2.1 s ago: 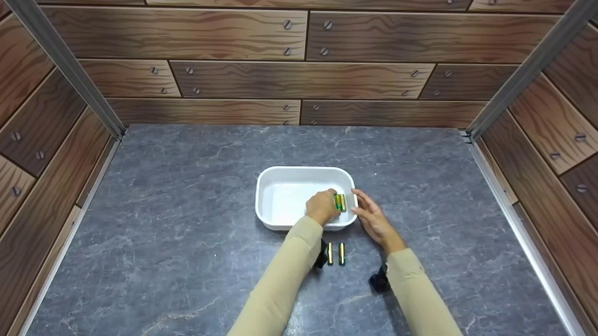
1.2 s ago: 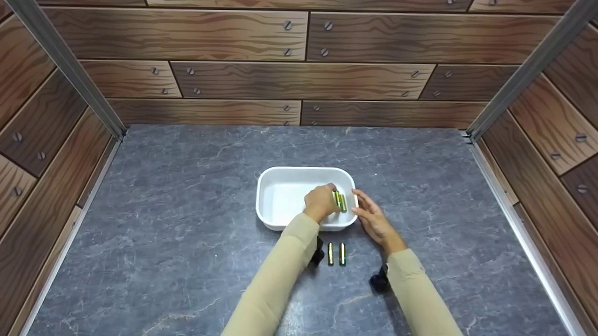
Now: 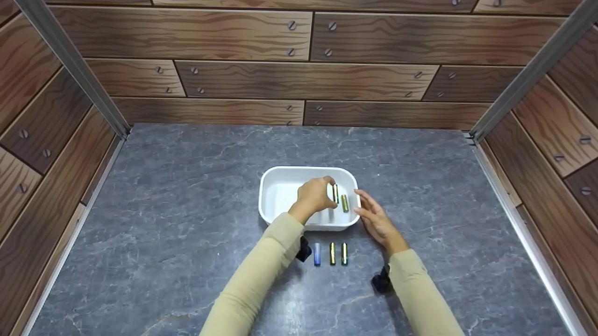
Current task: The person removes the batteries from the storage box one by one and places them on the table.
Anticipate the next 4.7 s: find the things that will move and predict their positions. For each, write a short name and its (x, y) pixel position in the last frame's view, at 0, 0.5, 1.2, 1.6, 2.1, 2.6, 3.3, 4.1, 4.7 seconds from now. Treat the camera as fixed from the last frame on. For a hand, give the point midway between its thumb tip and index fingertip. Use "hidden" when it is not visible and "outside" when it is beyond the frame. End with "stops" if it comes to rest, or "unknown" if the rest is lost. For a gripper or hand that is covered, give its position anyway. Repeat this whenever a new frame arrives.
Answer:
green and gold battery: (335, 193) (336, 197) (330, 210) (327, 217) (321, 228) (316, 242) (306, 249) (300, 253) (303, 253)
left hand: (343, 199) (343, 202) (338, 215) (335, 221) (330, 233) (324, 245) (315, 253) (308, 257) (309, 246)

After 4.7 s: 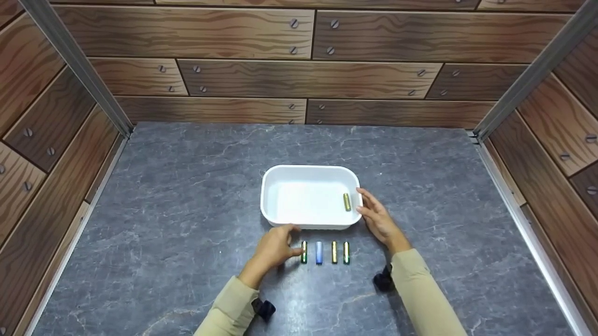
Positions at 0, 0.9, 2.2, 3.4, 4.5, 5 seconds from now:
olive gold battery: (347, 202) (347, 202) (347, 202) (335, 202) (336, 200) (335, 196)
white plastic storage box: (311, 197) (302, 197) (298, 197) stops
left hand: (311, 244) (322, 226) (336, 206) (344, 205) (342, 207) (343, 202)
right hand: (362, 202) (354, 204) stops

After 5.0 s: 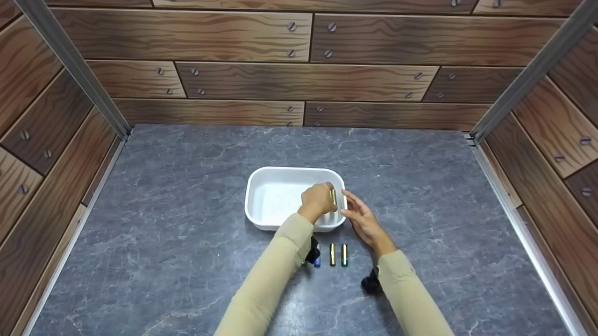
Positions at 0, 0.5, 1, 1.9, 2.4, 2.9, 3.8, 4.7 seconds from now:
olive gold battery: (333, 198) (332, 195) (329, 197) (321, 212) (313, 220) (307, 230) (296, 246) (287, 254)
left hand: (341, 204) (341, 201) (338, 202) (330, 216) (323, 225) (317, 234) (306, 250) (297, 256)

